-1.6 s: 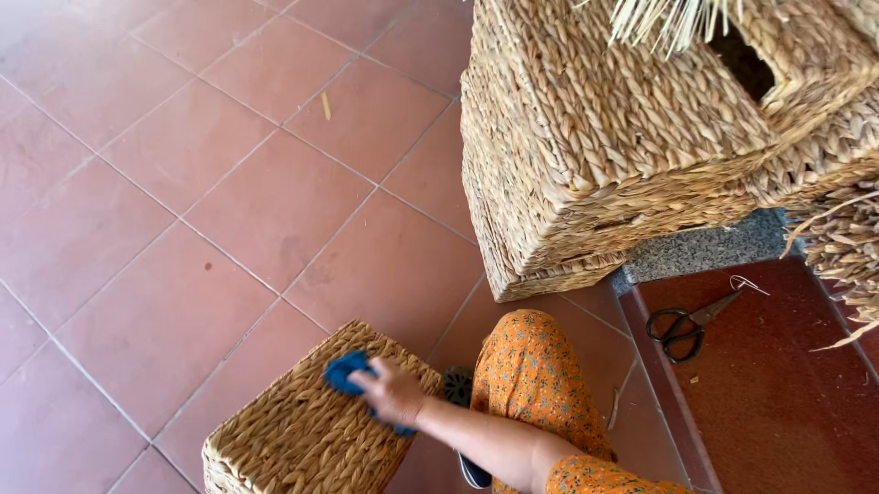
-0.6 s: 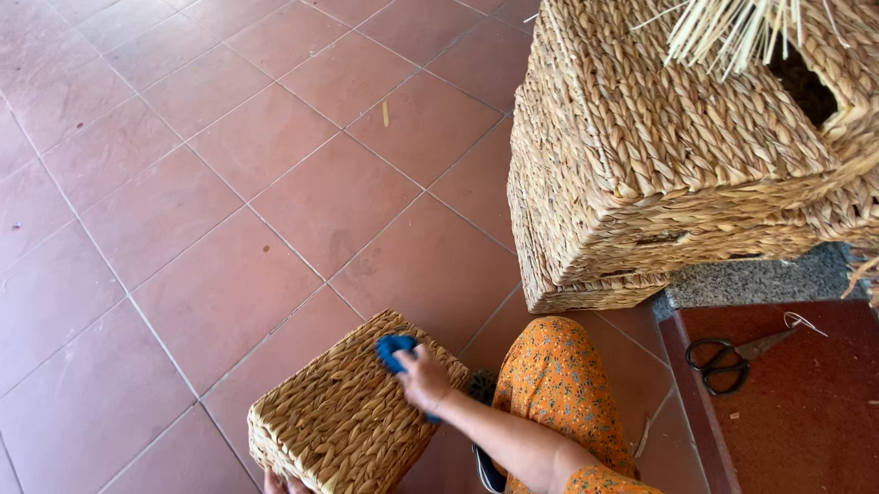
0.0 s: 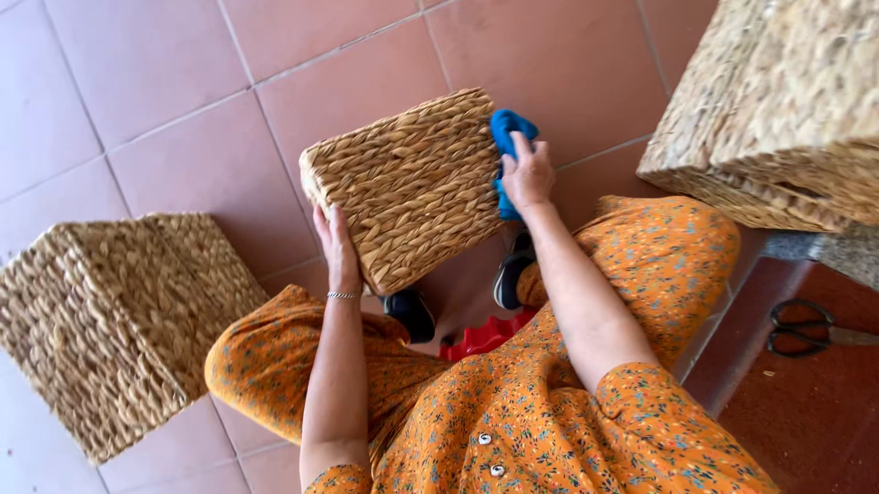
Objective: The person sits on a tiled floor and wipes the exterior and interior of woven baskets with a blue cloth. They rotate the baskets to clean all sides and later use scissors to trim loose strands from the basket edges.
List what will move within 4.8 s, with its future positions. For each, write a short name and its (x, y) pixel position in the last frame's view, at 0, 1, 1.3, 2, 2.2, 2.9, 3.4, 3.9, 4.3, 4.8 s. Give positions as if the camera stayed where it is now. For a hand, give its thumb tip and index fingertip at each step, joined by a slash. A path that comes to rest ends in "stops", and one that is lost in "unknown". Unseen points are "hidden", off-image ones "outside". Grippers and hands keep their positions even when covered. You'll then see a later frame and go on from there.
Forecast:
small rectangular woven basket: (408, 185) (423, 219) (429, 213) (425, 215) (420, 213) (410, 193) (412, 196) (394, 201) (407, 192) (410, 199)
blue cloth: (511, 144) (419, 176) (355, 212) (349, 235) (421, 194) (398, 234) (433, 183) (501, 151) (344, 209) (461, 169)
left hand: (331, 210)/(317, 202) (336, 240)/(328, 231) (345, 243)/(334, 235) (355, 241)/(338, 226) (332, 236)/(326, 232) (319, 218)/(318, 209) (339, 218)/(314, 208) (327, 216)/(309, 200) (302, 204)/(321, 190) (330, 207)/(322, 198)
right hand: (499, 157)/(502, 135) (428, 209)/(425, 183) (385, 225)/(366, 211) (373, 262)/(357, 234) (431, 207)/(423, 180) (422, 240)/(413, 225) (428, 211)/(431, 184) (492, 154)/(510, 130) (367, 234)/(354, 215) (452, 196)/(461, 169)

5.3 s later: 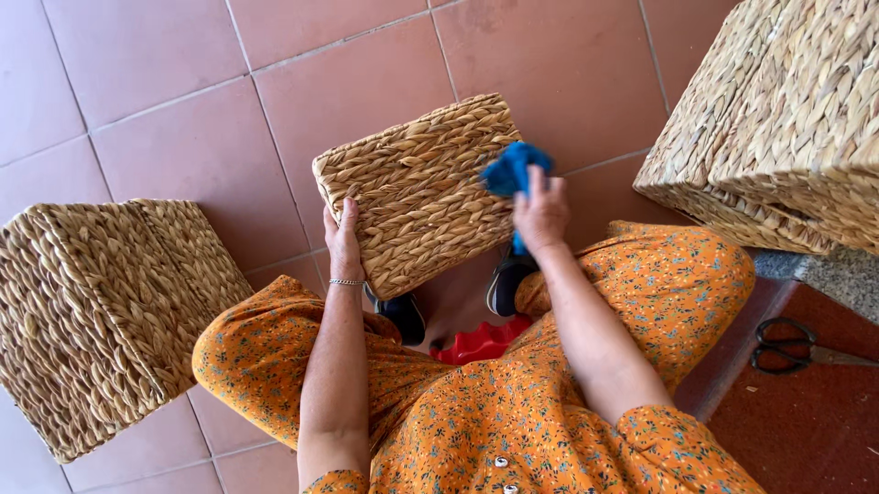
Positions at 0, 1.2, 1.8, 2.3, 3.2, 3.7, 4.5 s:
small rectangular woven basket: (419, 192) (427, 154) (416, 166) (421, 169) (422, 171) (434, 167) (433, 174)
blue cloth: (516, 170) (555, 143) (514, 111) (493, 117) (505, 100) (402, 169) (477, 141)
left hand: (348, 201)/(341, 194) (380, 221)/(332, 163) (357, 208)/(334, 192) (360, 221)/(335, 207) (342, 224)/(338, 211) (335, 228)/(343, 210) (347, 228)/(351, 220)
right hand: (514, 197)/(522, 174) (554, 140)/(573, 128) (503, 143)/(514, 114) (501, 147)/(503, 121) (496, 138)/(506, 107) (424, 186)/(418, 176) (487, 163)/(486, 146)

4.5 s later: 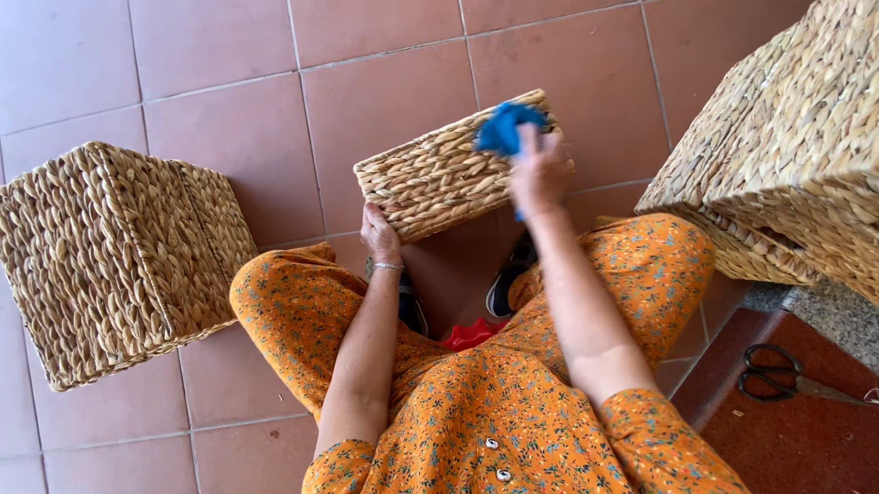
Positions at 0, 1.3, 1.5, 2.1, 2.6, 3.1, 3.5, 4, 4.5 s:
small rectangular woven basket: (457, 166) (474, 162) (460, 165) (472, 154) (468, 161) (511, 145) (488, 157) (461, 159) (446, 169)
blue cloth: (508, 130) (409, 203) (521, 140) (435, 198) (585, 142) (540, 123) (436, 182) (395, 200) (461, 99)
left hand: (371, 205)/(374, 200) (377, 205)/(378, 195) (373, 200)/(377, 192) (378, 193)/(380, 187) (371, 196)/(378, 191) (408, 197)/(409, 193) (395, 142)/(403, 143) (367, 166)/(384, 176) (364, 181)/(381, 188)
right hand: (514, 152)/(516, 135) (438, 217)/(422, 201) (518, 165)/(520, 147) (456, 215)/(444, 202) (586, 136)/(597, 114) (542, 167)/(546, 123) (467, 204)/(455, 176) (418, 229)/(403, 202) (461, 132)/(464, 105)

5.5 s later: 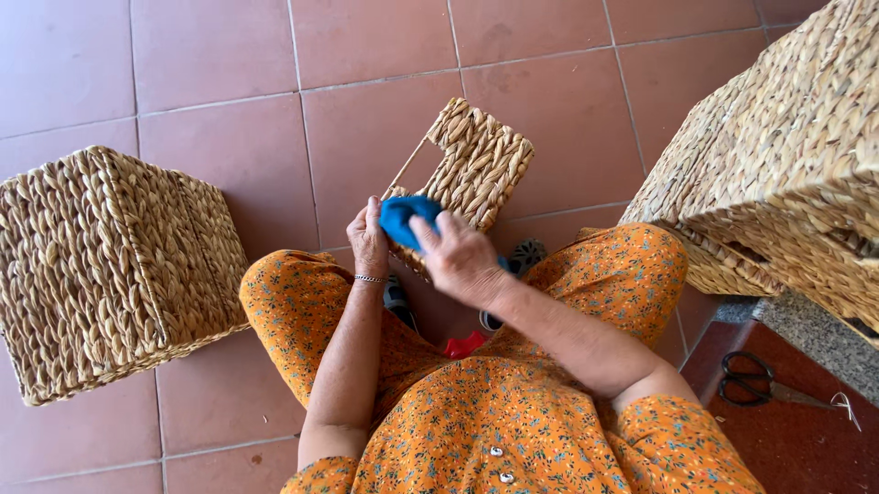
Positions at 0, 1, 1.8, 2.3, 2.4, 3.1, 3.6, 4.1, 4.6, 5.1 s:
small rectangular woven basket: (456, 181) (462, 204) (454, 205) (447, 209) (448, 209) (441, 198) (451, 196) (452, 189) stops
blue cloth: (408, 220) (520, 133) (539, 143) (514, 167) (544, 175) (555, 175) (435, 195) (447, 193) (555, 204) (449, 190)
left hand: (371, 202)/(387, 211) (392, 209)/(393, 197) (373, 226)/(386, 226) (362, 234)/(373, 237) (362, 235)/(372, 236) (362, 232)/(377, 235) (358, 233)/(378, 232) (361, 225)/(378, 233) (362, 216)/(381, 220) (355, 224)/(374, 228)
right hand: (429, 238)/(423, 219) (513, 154)/(530, 124) (522, 166)/(560, 123) (515, 194)/(511, 171) (534, 196)/(540, 173) (538, 188)/(545, 169) (440, 229)/(442, 206) (446, 232)/(451, 210) (544, 212)/(564, 195) (462, 218)/(462, 199)

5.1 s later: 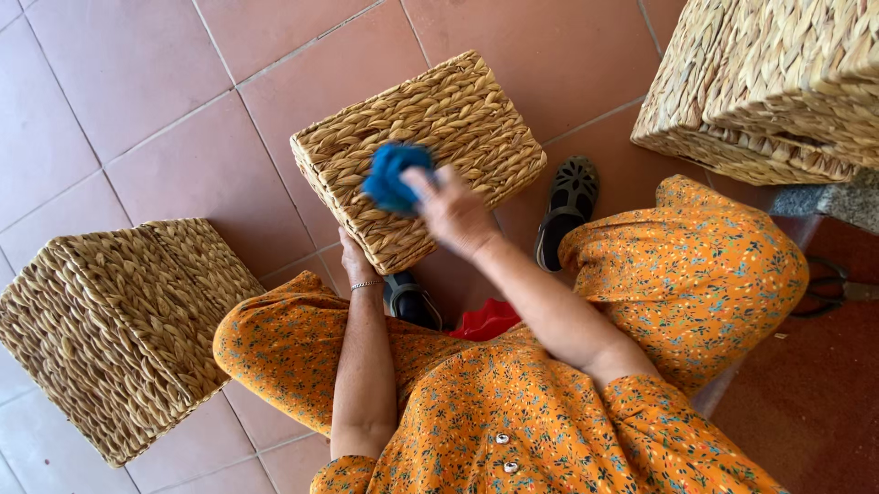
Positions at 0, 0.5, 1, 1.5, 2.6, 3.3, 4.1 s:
small rectangular woven basket: (418, 159) (419, 166) (413, 170) (454, 186) (437, 138) (451, 135) (436, 133)
blue cloth: (398, 176) (434, 150) (510, 118) (372, 146) (558, 68) (361, 195) (420, 139)
left hand: (339, 229)/(362, 223) (334, 212)/(328, 202) (376, 218)/(331, 206) (413, 258)/(356, 205) (376, 213)/(359, 197) (359, 214)/(366, 200) (354, 216)/(360, 202)
right hand: (424, 198)/(412, 181) (432, 188)/(435, 160) (510, 134)/(528, 101) (398, 181)/(393, 152) (556, 91)/(572, 46) (380, 212)/(366, 204) (455, 165)/(435, 150)

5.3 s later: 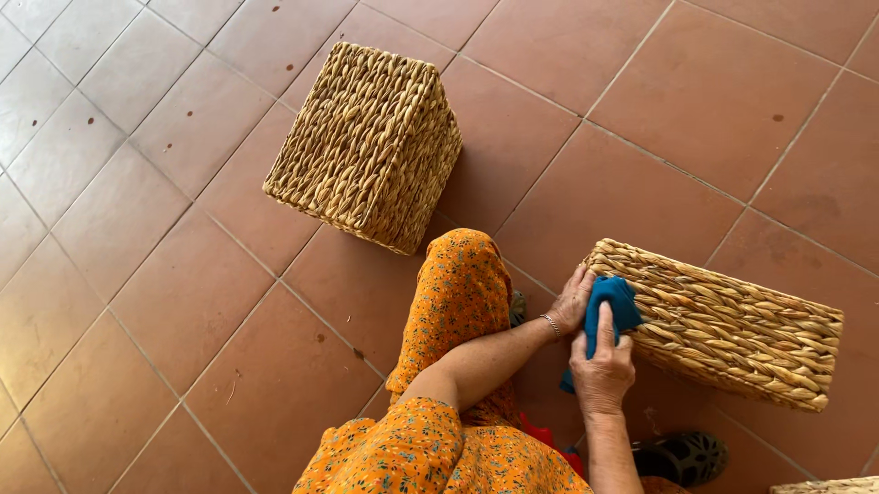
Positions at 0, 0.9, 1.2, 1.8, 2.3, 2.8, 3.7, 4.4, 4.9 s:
small rectangular woven basket: (714, 325) (698, 314) (683, 301) (714, 286) (688, 305) (703, 302) (699, 298) (711, 299) (703, 334)
blue cloth: (610, 310) (658, 327) (779, 365) (862, 384) (663, 310) (670, 306) (622, 300) (622, 304) (874, 364)
left hand: (596, 275)/(593, 264) (587, 282)/(590, 261) (589, 263)/(593, 249) (634, 247)/(626, 234) (594, 256)/(593, 256) (590, 256)/(590, 254) (575, 251)/(594, 265) (592, 254)/(599, 264) (617, 316)/(601, 271)
right hand: (594, 336)/(618, 308) (658, 363)/(685, 336) (726, 380)/(783, 374) (819, 386)/outside (641, 345)/(667, 320) (643, 337)/(682, 313) (602, 334)/(625, 303) (598, 336)/(620, 303) (818, 355)/(871, 356)

